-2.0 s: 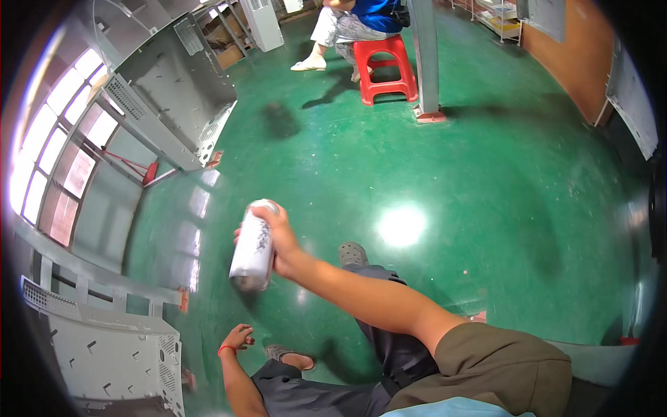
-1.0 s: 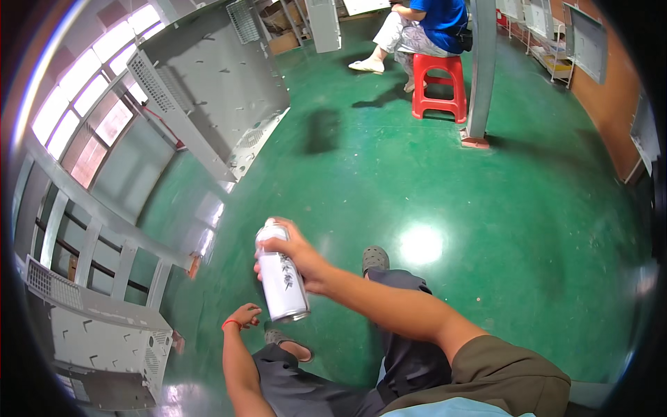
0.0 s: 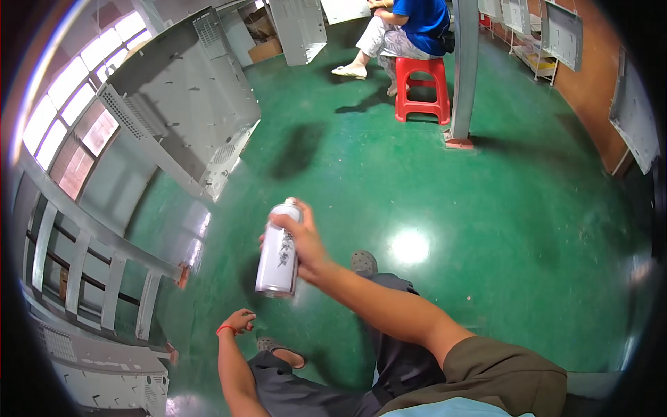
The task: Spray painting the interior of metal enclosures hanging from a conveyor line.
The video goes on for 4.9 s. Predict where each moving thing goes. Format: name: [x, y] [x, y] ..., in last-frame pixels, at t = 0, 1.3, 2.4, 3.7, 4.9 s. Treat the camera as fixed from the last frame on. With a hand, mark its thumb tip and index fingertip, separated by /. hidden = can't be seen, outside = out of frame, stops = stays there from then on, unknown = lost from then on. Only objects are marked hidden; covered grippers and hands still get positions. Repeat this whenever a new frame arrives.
white spray paint can: [279, 250] [276, 225] [184, 53] [141, 89] [294, 124]
left hand: [253, 319]/[251, 319] [259, 291]/[256, 293] [262, 272]/[259, 273] [269, 247]/[267, 253] [262, 245]/[259, 249]
right hand: [271, 222]/[286, 204] [255, 208]/[261, 168] [181, 63]/[175, 30] [113, 97]/[116, 44] [281, 100]/[287, 97]

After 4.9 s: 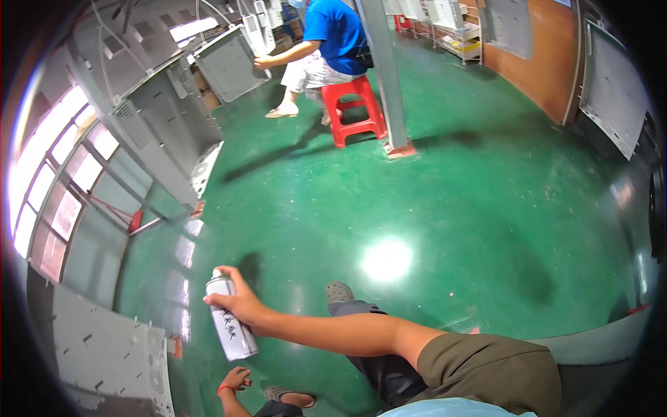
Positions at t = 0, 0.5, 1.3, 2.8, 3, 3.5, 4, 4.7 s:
white spray paint can: [230, 317] [232, 313] [233, 306] [248, 238] [241, 244] [240, 234] [160, 127] [146, 125]
left hand: [249, 372]/[247, 372] [256, 361]/[254, 361] [262, 358]/[260, 357] [264, 333]/[261, 335] [265, 327]/[263, 329] [261, 322]/[259, 326] [257, 320]/[256, 323] [253, 301]/[248, 297]
right hand: [206, 299]/[214, 272] [204, 294]/[211, 266] [206, 291]/[212, 260] [238, 204]/[248, 200] [229, 209]/[237, 204] [223, 205]/[232, 189] [155, 139]/[147, 109] [143, 132]/[138, 103]

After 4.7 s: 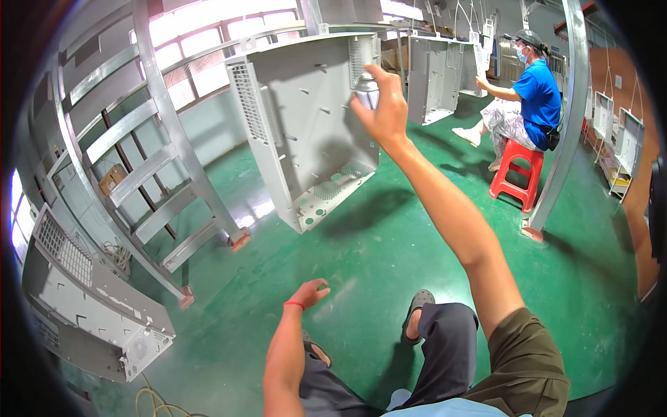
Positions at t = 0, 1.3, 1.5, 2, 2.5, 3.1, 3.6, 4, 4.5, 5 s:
white spray paint can: [368, 94] [369, 137] [349, 125] [329, 125] [424, 178] [427, 203] [429, 203] [439, 203] stops
gray vented metal enclosure: [307, 125] [364, 101] [374, 103] [406, 104] [385, 113] [393, 126] [402, 143] [412, 162] stops
left hand: [329, 291]/[327, 284] [383, 215]/[365, 197] [389, 222]/[370, 207] [403, 231]/[386, 217] [366, 227]/[349, 217] [306, 256]/[272, 244] [348, 265]/[341, 259] [350, 280]/[346, 278] [356, 265]/[351, 264] [357, 265]/[352, 264]
right hand: [359, 96]/[373, 67] [350, 137]/[359, 87] [325, 122]/[337, 66] [310, 122]/[320, 69] [412, 187]/[412, 142] [424, 178]/[427, 170] [427, 179]/[431, 171] [436, 177]/[437, 172] [441, 177]/[440, 173] [441, 177]/[439, 173]

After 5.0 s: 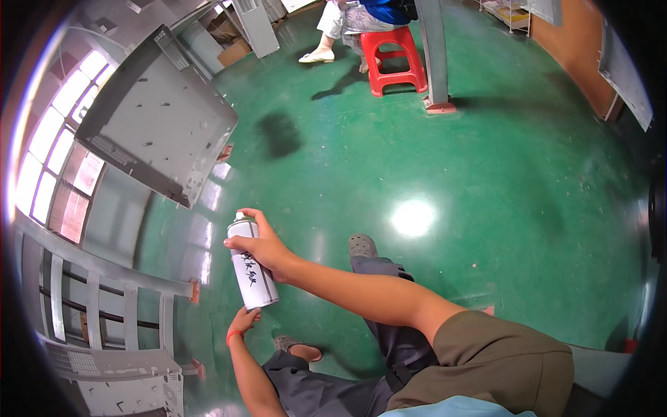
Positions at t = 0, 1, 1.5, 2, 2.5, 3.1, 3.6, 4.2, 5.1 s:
white spray paint can: [251, 262] [253, 259] [255, 254] [253, 255] [259, 230] [125, 123] [116, 119] [84, 204] [119, 179]
left hand: [259, 309]/[257, 305] [260, 306]/[260, 309] [260, 305]/[260, 307] [260, 303]/[259, 305] [261, 300]/[260, 296] [262, 290]/[261, 286] [263, 281]/[260, 276] [256, 233]/[255, 234] [259, 223]/[252, 219]
right hand: [227, 242]/[239, 214] [227, 240]/[239, 211] [228, 234]/[239, 206] [228, 235]/[238, 206] [239, 204]/[250, 184] [124, 137]/[109, 105] [116, 127]/[101, 92] [73, 220]/[59, 158] [106, 197]/[93, 143]

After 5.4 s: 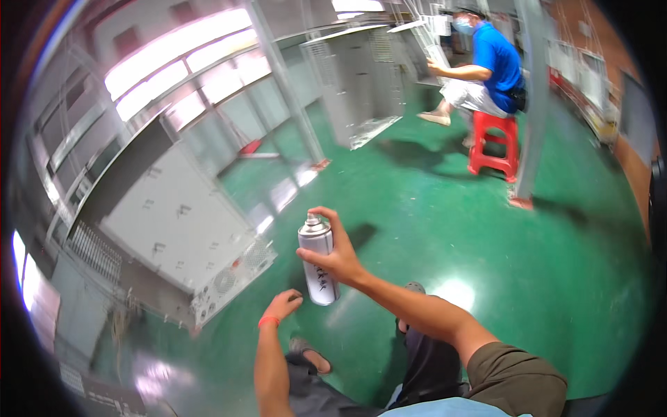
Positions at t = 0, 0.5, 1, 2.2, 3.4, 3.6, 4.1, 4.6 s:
white spray paint can: [318, 261] [330, 265] [345, 260] [359, 237] [375, 215] [377, 213] [381, 207] [380, 201]
left hand: [299, 302]/[298, 299] [278, 307]/[278, 307] [287, 303]/[287, 303] [302, 285]/[303, 290] [316, 273]/[312, 274] [318, 270]/[315, 273] [320, 267]/[319, 269] [319, 263]/[319, 265]
right hand: [299, 256]/[311, 216] [321, 233]/[336, 212] [338, 229]/[346, 215] [342, 219]/[351, 190] [359, 201]/[364, 174] [363, 200]/[365, 174] [365, 193]/[369, 168] [365, 188]/[368, 164]

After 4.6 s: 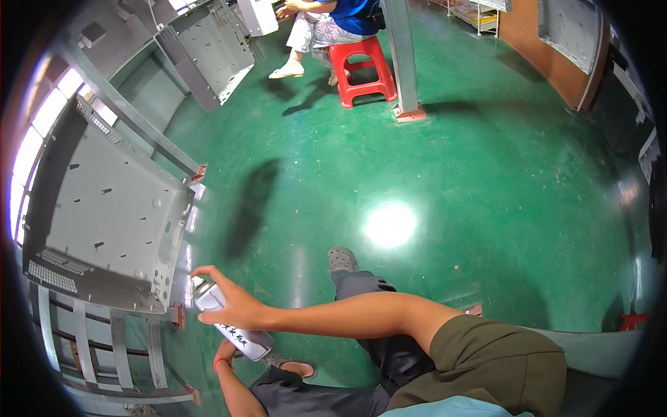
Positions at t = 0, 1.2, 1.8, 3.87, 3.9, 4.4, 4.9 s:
white spray paint can: [231, 319] hidden hidden [251, 150] [256, 149] [260, 139] [256, 137]
left hand: [238, 336]/[240, 335] [251, 318]/[251, 318] [257, 302]/[256, 300] [246, 270]/[246, 273] [248, 271]/[248, 274] [246, 261]/[246, 264] [245, 249]/[244, 252]
right hand: [204, 317]/[195, 273] [172, 256]/[162, 211] [86, 199]/[66, 170] [233, 134]/[238, 123] [239, 129]/[245, 122] [248, 115]/[254, 113] [245, 114]/[252, 112]

